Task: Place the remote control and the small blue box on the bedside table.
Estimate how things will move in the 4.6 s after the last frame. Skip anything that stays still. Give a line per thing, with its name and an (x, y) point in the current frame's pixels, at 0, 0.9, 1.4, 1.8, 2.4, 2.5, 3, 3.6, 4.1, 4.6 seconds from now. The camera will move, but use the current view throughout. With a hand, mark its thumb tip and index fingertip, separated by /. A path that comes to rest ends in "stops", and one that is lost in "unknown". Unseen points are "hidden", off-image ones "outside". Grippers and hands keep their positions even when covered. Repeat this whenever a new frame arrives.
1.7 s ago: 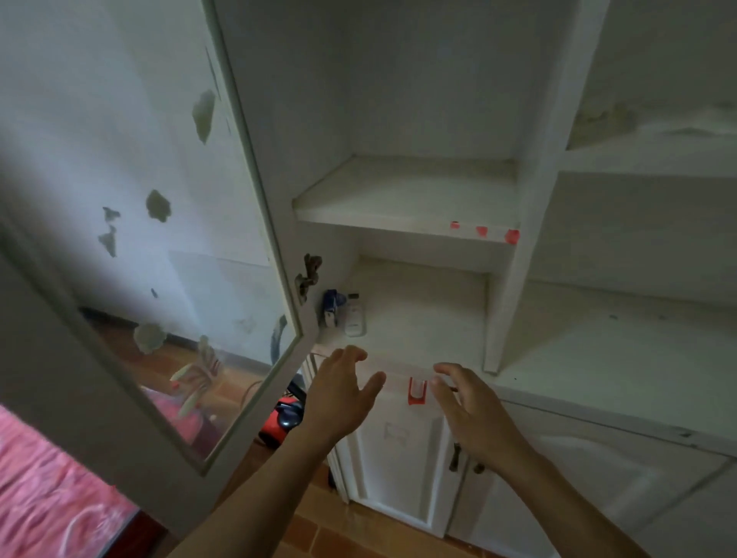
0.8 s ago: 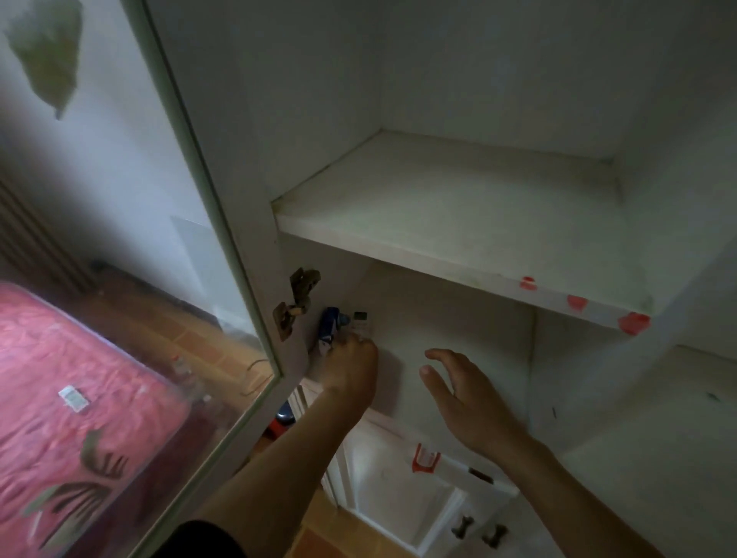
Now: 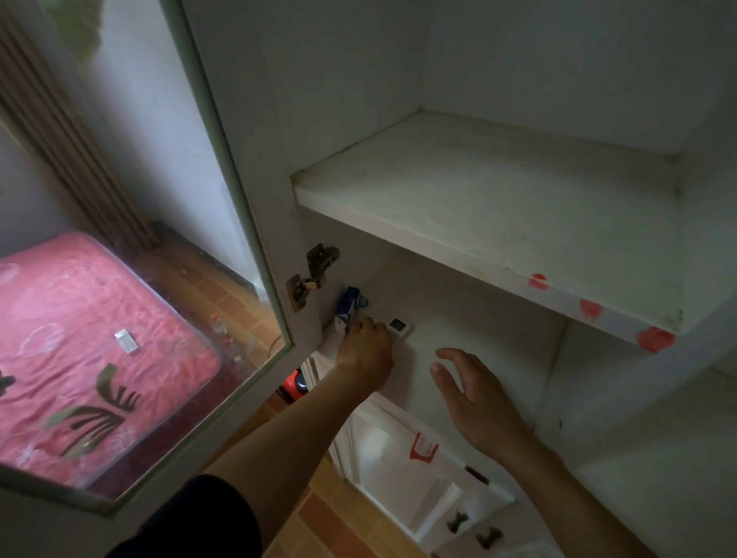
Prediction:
white remote control: (390, 336) (327, 359) (326, 358) (336, 351) (301, 370) (283, 389) outside hidden hidden hidden
small blue box: (348, 307) (347, 308) (357, 307) (385, 323) (379, 377) (365, 393) outside hidden hidden hidden
left hand: (382, 350)/(378, 327) (318, 379)/(315, 345) (313, 378)/(311, 341) (320, 373)/(321, 340) (281, 410)/(277, 371) (257, 440)/(255, 405) outside unknown
right hand: (435, 365)/(434, 347) (330, 324)/(339, 299) (348, 330)/(351, 326) (383, 337)/(388, 321) (378, 398)/(375, 389) (370, 417)/(367, 409) outside unknown

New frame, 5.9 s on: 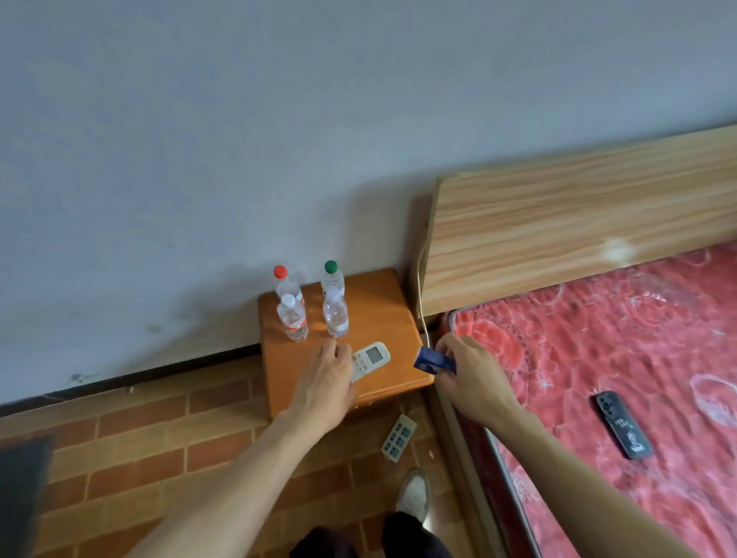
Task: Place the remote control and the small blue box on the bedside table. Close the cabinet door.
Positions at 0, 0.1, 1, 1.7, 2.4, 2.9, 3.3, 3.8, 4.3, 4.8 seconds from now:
white remote control: (358, 365) (354, 362) (339, 358) (338, 357) (332, 362) (332, 362) (332, 362) (332, 362) hidden hidden
small blue box: (435, 362) (426, 350) (378, 361) (381, 348) (384, 353) (384, 353) (384, 353) (384, 353) hidden hidden
left hand: (356, 385)/(353, 355) (351, 379)/(349, 352) (336, 371)/(333, 354) (339, 369)/(335, 347) (331, 335)/(329, 300) (365, 265)/(352, 224) (426, 250)/(423, 213) (496, 363)/(514, 310) outside unknown
right hand: (445, 375)/(441, 361) (437, 362)/(431, 348) (382, 366)/(381, 358) (383, 351)/(385, 337) (392, 322)/(386, 294) (450, 269)/(441, 227) (512, 270)/(522, 227) (584, 474)/(652, 428) unknown

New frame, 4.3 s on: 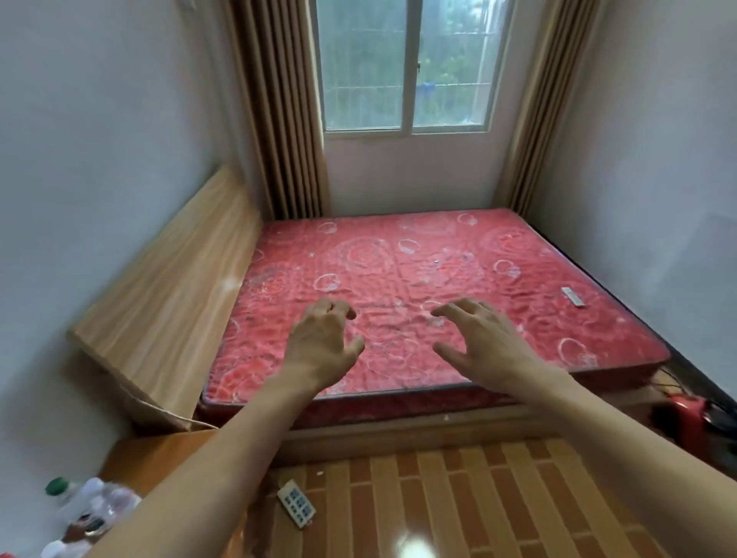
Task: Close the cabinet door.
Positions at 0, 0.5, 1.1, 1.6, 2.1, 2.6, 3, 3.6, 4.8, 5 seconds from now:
left hand: (366, 334)/(354, 314) (578, 380)/(564, 345) outside outside outside outside outside outside unknown
right hand: (432, 342)/(431, 308) (707, 439)/(712, 386) outside unknown

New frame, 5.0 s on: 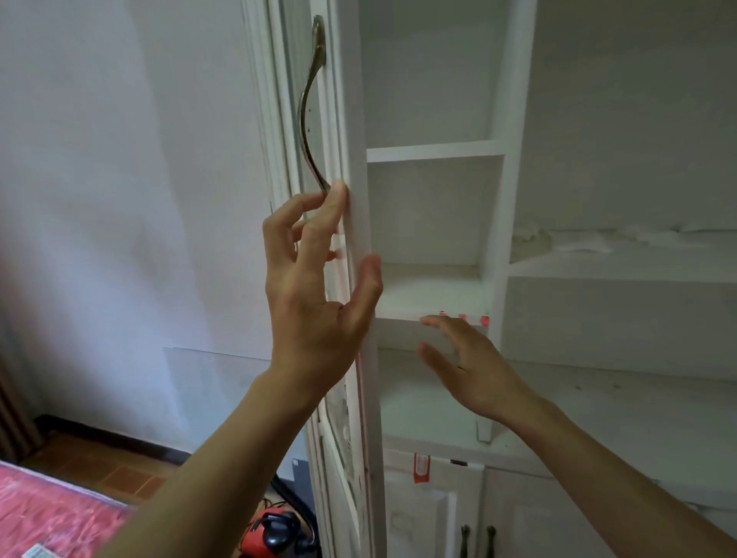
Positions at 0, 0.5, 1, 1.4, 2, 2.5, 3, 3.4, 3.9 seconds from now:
white glass-paneled cabinet door: (322, 259) (383, 241) (392, 222) (398, 216) (409, 217) (409, 218) (405, 221) stops
left hand: (369, 252)/(334, 189) (474, 239)/(450, 190) (502, 232)/(486, 187) (505, 229)/(490, 188) (511, 231)/(496, 191) (503, 241)/(493, 208) (484, 255)/(484, 221) (481, 254)/(483, 223) (485, 259)/(484, 222)
right hand: (419, 345)/(420, 318) (480, 321)/(463, 311) (501, 284)/(489, 272) (501, 255)/(505, 231) (515, 249)/(513, 220) (501, 264)/(511, 226) stops

